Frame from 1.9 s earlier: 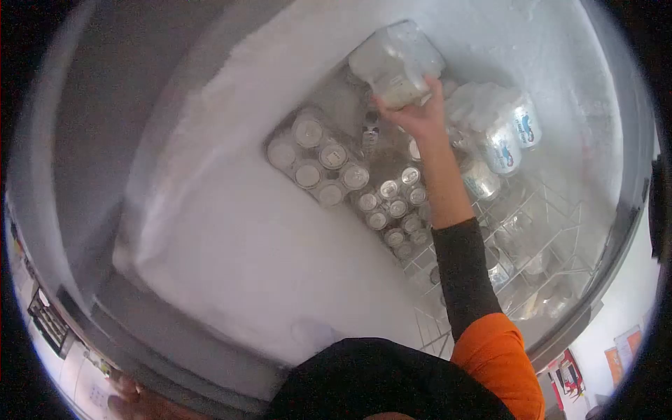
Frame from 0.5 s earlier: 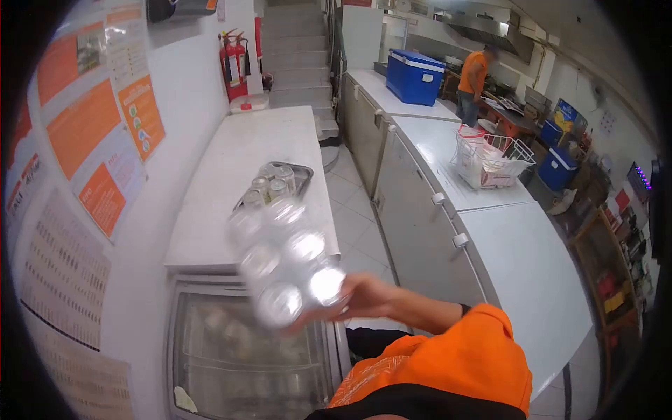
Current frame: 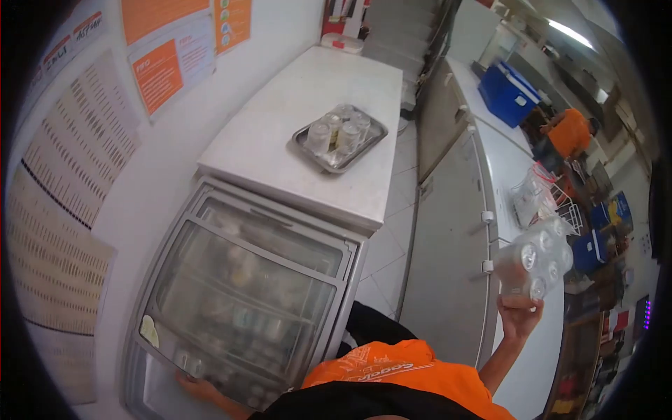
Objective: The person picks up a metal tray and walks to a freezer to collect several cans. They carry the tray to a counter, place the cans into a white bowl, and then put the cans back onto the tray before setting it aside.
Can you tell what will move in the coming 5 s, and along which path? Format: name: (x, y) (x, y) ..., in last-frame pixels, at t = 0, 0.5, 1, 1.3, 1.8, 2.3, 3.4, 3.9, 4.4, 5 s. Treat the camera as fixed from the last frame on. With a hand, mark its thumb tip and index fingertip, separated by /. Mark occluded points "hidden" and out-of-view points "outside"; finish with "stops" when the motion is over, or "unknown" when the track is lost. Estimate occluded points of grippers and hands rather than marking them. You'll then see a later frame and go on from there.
shrink-wrapped six-pack of cans: (536, 262) (500, 265) (474, 254) (456, 231) (385, 207) (327, 253) (289, 268) (297, 266) (297, 276) (293, 273)
sliding glass freezer lid with sticker: (237, 313) (211, 382) (199, 387) (199, 397) stops
plain sliding glass freezer lid: (262, 262) (262, 262) (262, 262) (262, 262) (236, 279) (210, 347) (207, 369) stops
left hand: (186, 378)/(175, 371) outside outside (168, 348)/(159, 344) (284, 222)/(278, 225) (244, 310)/(242, 314) (306, 292)/(280, 282) (310, 284)/(285, 274) (310, 284)/(290, 277) (309, 278)/(299, 273)
right hand: (537, 298)/(526, 282) (519, 298)/(505, 278) (497, 297)/(482, 273) (480, 271)/(463, 250) (430, 232)/(403, 222) (376, 256)/(356, 262) (297, 265)/(298, 281) (349, 137)/(348, 127) (317, 273)/(284, 273) (317, 267)/(288, 271)

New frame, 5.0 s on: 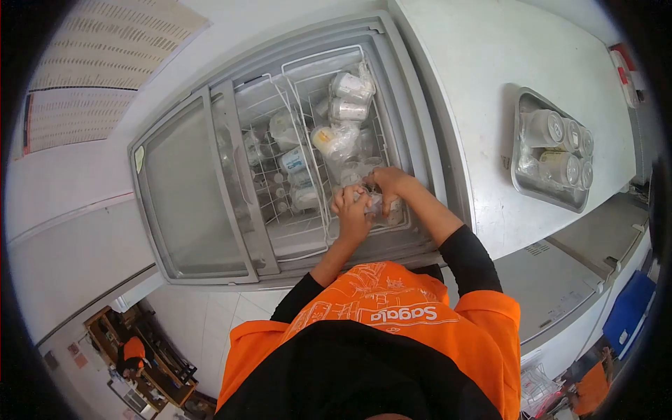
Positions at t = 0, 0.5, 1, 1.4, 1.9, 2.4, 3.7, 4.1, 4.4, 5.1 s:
shrink-wrapped six-pack of cans: (368, 194) (363, 196) (364, 195) (366, 194) (363, 190) (363, 190) (362, 184) (354, 185) (367, 189) (367, 189)
silver-topped drink can: hidden (352, 205) (352, 205) (357, 211) (355, 207) (356, 205) (360, 206) (359, 215) (343, 212) (544, 162)
left hand: (372, 216)/(369, 206) (356, 235)/(349, 232) (334, 270)/(324, 267) (364, 185)/(348, 181) (363, 186)/(354, 184) (340, 200)/(334, 192) (368, 223)/(361, 195) (360, 228)/(346, 204) (349, 225)/(333, 189) (376, 228)/(375, 203)
right hand: (390, 216)/(369, 182) (388, 215)/(365, 180) (379, 217)/(370, 192) (368, 224)/(367, 185) (370, 224)/(370, 188) (369, 224)/(371, 190) (369, 187)/(370, 184) (367, 193)/(364, 184) (361, 235)/(363, 198) (525, 161)/(560, 174)

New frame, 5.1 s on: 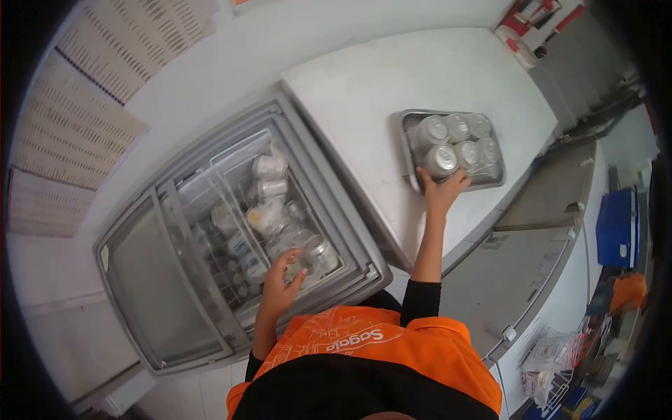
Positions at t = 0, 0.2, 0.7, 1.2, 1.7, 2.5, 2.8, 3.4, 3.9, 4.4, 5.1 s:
shrink-wrapped six-pack of cans: (308, 252) (308, 252) (311, 257) (304, 250) (301, 248) (293, 249) (291, 249) (293, 248) (300, 256) stops
rectangular metal tray: (452, 151) (452, 151) (452, 151) (452, 151) (452, 151) (452, 151) (452, 151) (452, 151) (452, 151) (464, 141) (460, 146)
opened plastic-wrapped pack of five cans: (459, 139) (459, 139) (459, 139) (459, 139) (459, 139) (459, 139) (459, 139) (459, 139) (459, 139) (471, 128) (477, 124)
silver-topped drink can: (440, 162) (441, 159) (441, 159) (441, 159) (441, 159) (441, 159) (441, 159) (441, 159) (448, 152) (455, 151) (465, 144)
silver-topped drink can: hidden hidden (313, 253) (316, 257) (309, 257) (304, 258) (303, 260) (312, 267) (304, 275) (316, 233) (427, 130)
left hand: (307, 270)/(300, 251) (261, 276)/(247, 260) (288, 263)/(281, 251) (317, 268)/(301, 256) (293, 255)/(302, 256) (316, 259)/(300, 250) (318, 261)/(298, 254) (322, 277)/(311, 259) (309, 289)/(314, 277) (303, 234)/(310, 221) (440, 143)/(426, 112)
right hand: (420, 170)/(459, 163) (419, 165)/(470, 169) (346, 207)/(378, 192) (300, 244)/(302, 224) (307, 240)/(304, 230) (312, 243)/(311, 233) (312, 242)/(309, 236) (313, 246)/(310, 234) (431, 162)/(451, 138) (424, 191)/(449, 178) (429, 174)/(455, 160)

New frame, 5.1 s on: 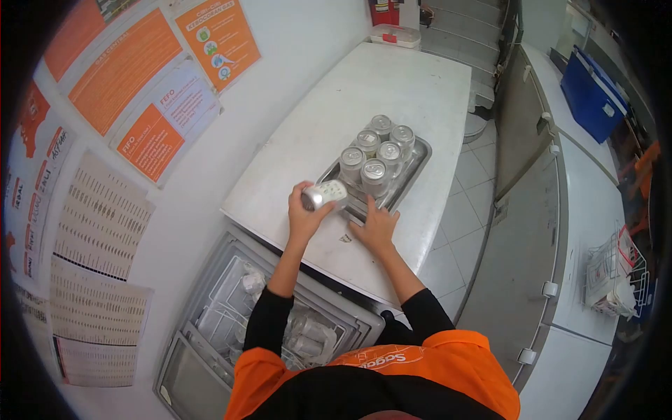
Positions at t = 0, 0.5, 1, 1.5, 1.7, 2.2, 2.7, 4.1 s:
shrink-wrapped six-pack of cans: (310, 338) (310, 338) (305, 339) (298, 337) (300, 338) (301, 334) (284, 330) (300, 337)
silver-topped drink can: (324, 195) (339, 180) stops
silver-topped drink can: hidden hidden hidden (298, 341) (305, 345) (306, 342) (337, 235) (366, 199)
left hand: (332, 202)/(310, 185) (349, 192)/(331, 162) (302, 343)/(295, 338) (311, 346)/(297, 342) (312, 349)/(296, 344) (316, 348)/(297, 340) (283, 337)/(265, 325) (322, 333)/(301, 329)
right hand: (356, 224)/(370, 198) (360, 227)/(366, 206) (298, 322)/(288, 315) (313, 333)/(295, 327) (313, 333)/(296, 326) (317, 336)/(296, 328) (315, 261)/(342, 222) (298, 333)/(303, 321)

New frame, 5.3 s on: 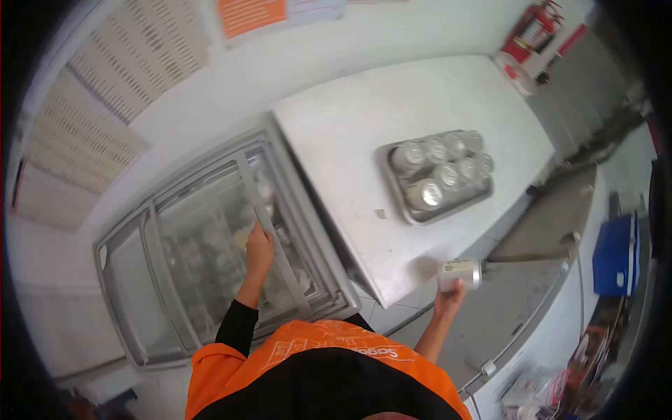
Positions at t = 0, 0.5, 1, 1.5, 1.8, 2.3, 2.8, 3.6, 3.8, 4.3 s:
plain sliding glass freezer lid: (218, 252) (238, 241) (232, 247) stops
rectangular metal tray: (439, 178) (439, 178) (440, 178) (404, 208) (388, 216) (392, 218) (390, 225) (395, 247) (395, 247) (390, 220)
opened plastic-wrapped pack of five cans: (457, 157) (457, 157) (467, 158) (421, 189) (401, 197) (409, 196) (425, 201) (422, 218) (422, 218) (413, 201)
silver-topped drink can: (445, 177) (432, 187) (417, 198) (401, 210) (384, 221) (383, 223) (385, 226) (382, 218) (382, 216) (380, 212)
silver-topped drink can: (407, 159) (407, 159) (406, 159) (363, 185) (346, 193) (346, 197) (345, 201) (344, 190) (344, 187) (343, 181)
silver-topped drink can: (423, 195) (423, 195) (418, 197) (372, 228) (351, 236) (355, 235) (354, 238) (359, 268) (359, 268) (356, 240)
silver-topped drink can: (460, 275) (460, 173) (440, 156) (434, 175) (419, 188) (412, 201) (396, 176) (341, 214) (331, 208) (337, 199)
left hand: (266, 230)/(263, 232) (323, 220)/(306, 213) (400, 191)/(386, 176) (351, 220)/(341, 206) (332, 227)/(327, 215) (335, 204)/(315, 202) (329, 203)/(319, 198) (361, 239)/(326, 203) (351, 230)/(320, 201) (309, 201)/(320, 197)
right hand: (457, 281)/(464, 264) (447, 179)/(478, 165) (432, 166)/(461, 142) (446, 197)/(444, 156) (417, 207)/(436, 164) (450, 197)/(468, 179) (379, 212)/(401, 162) (344, 247)/(352, 201) (355, 243)/(357, 204) (463, 194)/(450, 198)

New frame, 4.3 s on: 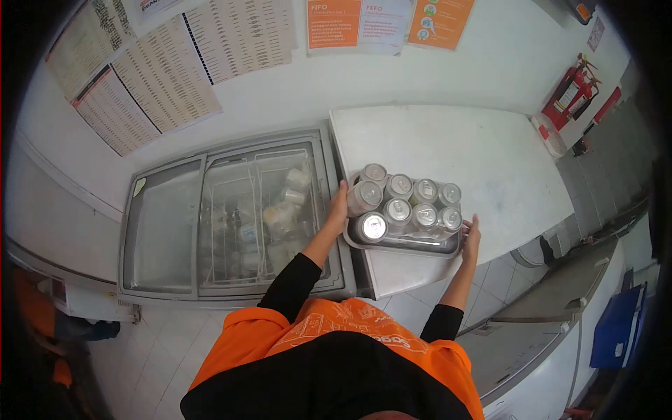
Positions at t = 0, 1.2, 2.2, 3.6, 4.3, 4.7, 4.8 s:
rectangular metal tray: (403, 217) (191, 270) (110, 369) hidden hidden hidden hidden
opened plastic-wrapped pack of five cans: (425, 202) (181, 238) (96, 360) hidden hidden hidden hidden
silver-topped drink can: (397, 212) (201, 269) (120, 374) hidden hidden hidden hidden
silver-topped drink can: (373, 176) (140, 263) (100, 391) hidden hidden hidden hidden
silver-topped drink can: (371, 227) (191, 308) (129, 389) hidden hidden hidden hidden
silver-topped drink can: (364, 197) (183, 283) (136, 393) hidden hidden hidden hidden
left hand: (341, 181)/(350, 186) (144, 296)/(156, 285) (131, 412)/(132, 406) unknown
right hand: (473, 216)/(462, 221) (252, 195)/(251, 205) (103, 337)/(107, 336) unknown

